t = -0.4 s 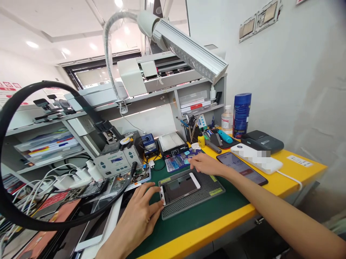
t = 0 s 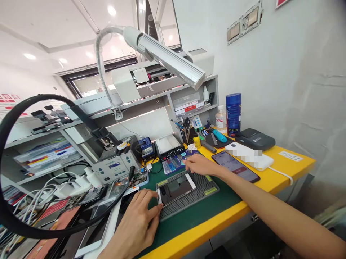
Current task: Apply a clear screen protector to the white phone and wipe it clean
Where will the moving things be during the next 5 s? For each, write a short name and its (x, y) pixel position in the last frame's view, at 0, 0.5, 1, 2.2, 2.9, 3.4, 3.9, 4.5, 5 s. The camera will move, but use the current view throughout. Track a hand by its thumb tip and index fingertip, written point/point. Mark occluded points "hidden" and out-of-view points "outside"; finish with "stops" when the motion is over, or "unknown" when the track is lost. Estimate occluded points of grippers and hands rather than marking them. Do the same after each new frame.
left hand: (157, 211)/(165, 210) (163, 212)/(174, 202) (174, 210)/(183, 198) (190, 203)/(197, 188) (194, 202)/(197, 184) (194, 198)/(195, 180) (195, 192)/(193, 177) (195, 192)/(192, 175) (197, 195)/(193, 175)

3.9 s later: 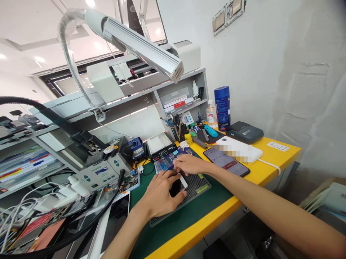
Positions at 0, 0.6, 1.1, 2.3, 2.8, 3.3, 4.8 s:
white smartphone: (175, 188) (175, 188) (175, 188) (175, 188) (175, 188) (175, 188) (146, 186)
left hand: (185, 192)/(184, 176) (186, 193)/(183, 174) (188, 195)/(184, 174) (172, 194)/(170, 181) (145, 194)/(157, 190) (142, 196)/(144, 198) (129, 163)/(139, 178)
right hand: (175, 162)/(177, 171) (174, 162)/(177, 171) (175, 162)/(177, 171) (175, 164)/(177, 171) (173, 163)/(177, 170) (172, 164)/(177, 171) (164, 186)/(171, 184)

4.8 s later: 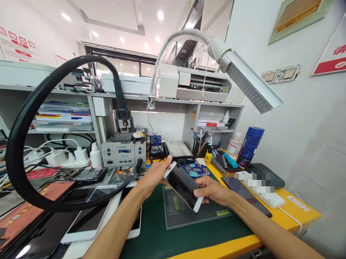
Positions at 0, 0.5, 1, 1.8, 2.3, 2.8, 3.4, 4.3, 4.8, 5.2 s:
white smartphone: (184, 186) (173, 166) (169, 172) (174, 180) (171, 179) (168, 177) (177, 186) (167, 177) (179, 188) (182, 189)
small white cleaning wipe: hidden (210, 184) (210, 184) (207, 175) (195, 180) (189, 189) (194, 178) (188, 191) (194, 172) (197, 167)
left hand: (173, 157)/(174, 175) (171, 159)/(174, 162) (169, 161)/(175, 165) (179, 166)/(184, 173) (176, 163)/(178, 167) (173, 160)/(174, 164) (184, 165)/(184, 166) (172, 158)/(171, 159) (186, 168)/(189, 168) (189, 170)/(192, 177)
right hand: (194, 193)/(197, 194) (195, 156)/(196, 168) (208, 176)/(208, 174) (207, 169)/(210, 168) (191, 174)/(192, 174) (183, 186)/(185, 179) (189, 173)/(193, 180) (183, 189)/(187, 196) (193, 167)/(189, 167) (195, 161)/(192, 170)

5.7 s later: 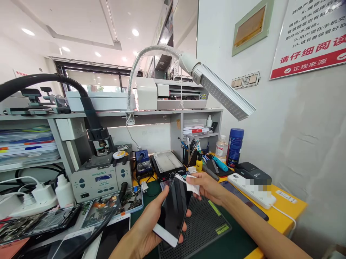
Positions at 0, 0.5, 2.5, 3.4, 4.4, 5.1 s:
white smartphone: (175, 209) (179, 214) (178, 204) (171, 196) (167, 193) (166, 191)
small white cleaning wipe: (192, 185) (187, 186) (176, 192) (168, 218) (173, 217) (180, 217)
left hand: (169, 185)/(188, 200) (174, 189)/(190, 203) (165, 181)/(184, 187) (160, 179)/(174, 177) (161, 181)/(173, 179) (159, 182)/(172, 181)
right hand: (185, 178)/(188, 185) (182, 178)/(186, 193) (175, 190)/(184, 171) (163, 219)/(168, 188) (167, 221)/(168, 183) (175, 220)/(168, 190)

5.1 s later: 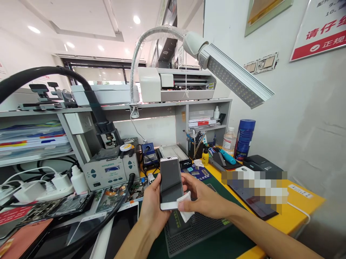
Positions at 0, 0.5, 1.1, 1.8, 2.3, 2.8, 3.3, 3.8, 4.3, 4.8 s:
white smartphone: (171, 183) (174, 184) (175, 186) (179, 192) (180, 193) (183, 199) (188, 202) (187, 197) (182, 192) (178, 186)
small white cleaning wipe: (185, 207) (187, 195) (189, 185) (196, 177) (201, 174) (202, 175) (198, 175) (192, 174) (181, 187) (176, 202)
left hand: (165, 174)/(178, 173) (167, 174)/(177, 172) (170, 175)/(182, 176) (174, 177)/(191, 185) (175, 178)/(193, 186) (178, 181)/(196, 192) (184, 182)/(201, 199) (181, 179)/(197, 188) (170, 174)/(189, 177) (164, 172)/(183, 170)
right hand: (181, 211)/(174, 181) (183, 194)/(182, 190) (185, 181)/(188, 193) (192, 171)/(186, 173) (196, 167)/(195, 180) (195, 169)/(198, 181) (192, 168)/(193, 183) (189, 169)/(190, 166) (177, 186)/(180, 182) (172, 202)/(173, 189)

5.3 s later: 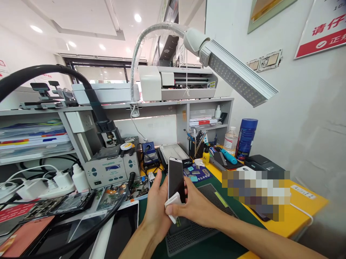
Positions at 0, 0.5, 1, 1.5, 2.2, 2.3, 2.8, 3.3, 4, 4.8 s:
white smartphone: (176, 185) (174, 184) (172, 183) (170, 183) (173, 184) (173, 185) (175, 185) (177, 188) (178, 194) (174, 206)
small white cleaning wipe: (173, 207) (174, 207) (180, 206) (187, 207) (190, 198) (190, 196) (191, 190) (194, 184) (199, 172) (189, 179)
left hand: (165, 170)/(180, 168) (170, 172)/(181, 170) (166, 173)/(178, 172) (164, 174)/(176, 172) (167, 174)/(175, 171) (167, 175)/(175, 171) (169, 174)/(178, 172) (171, 176)/(183, 176) (177, 178)/(192, 187) (179, 186)/(187, 218)
right hand: (171, 212)/(174, 179) (169, 212)/(174, 175) (173, 210)/(174, 179) (181, 211)/(176, 185) (183, 198)/(184, 192) (184, 195)/(183, 192) (186, 184)/(187, 197) (188, 182)/(183, 163) (195, 167)/(190, 172) (186, 174)/(186, 184)

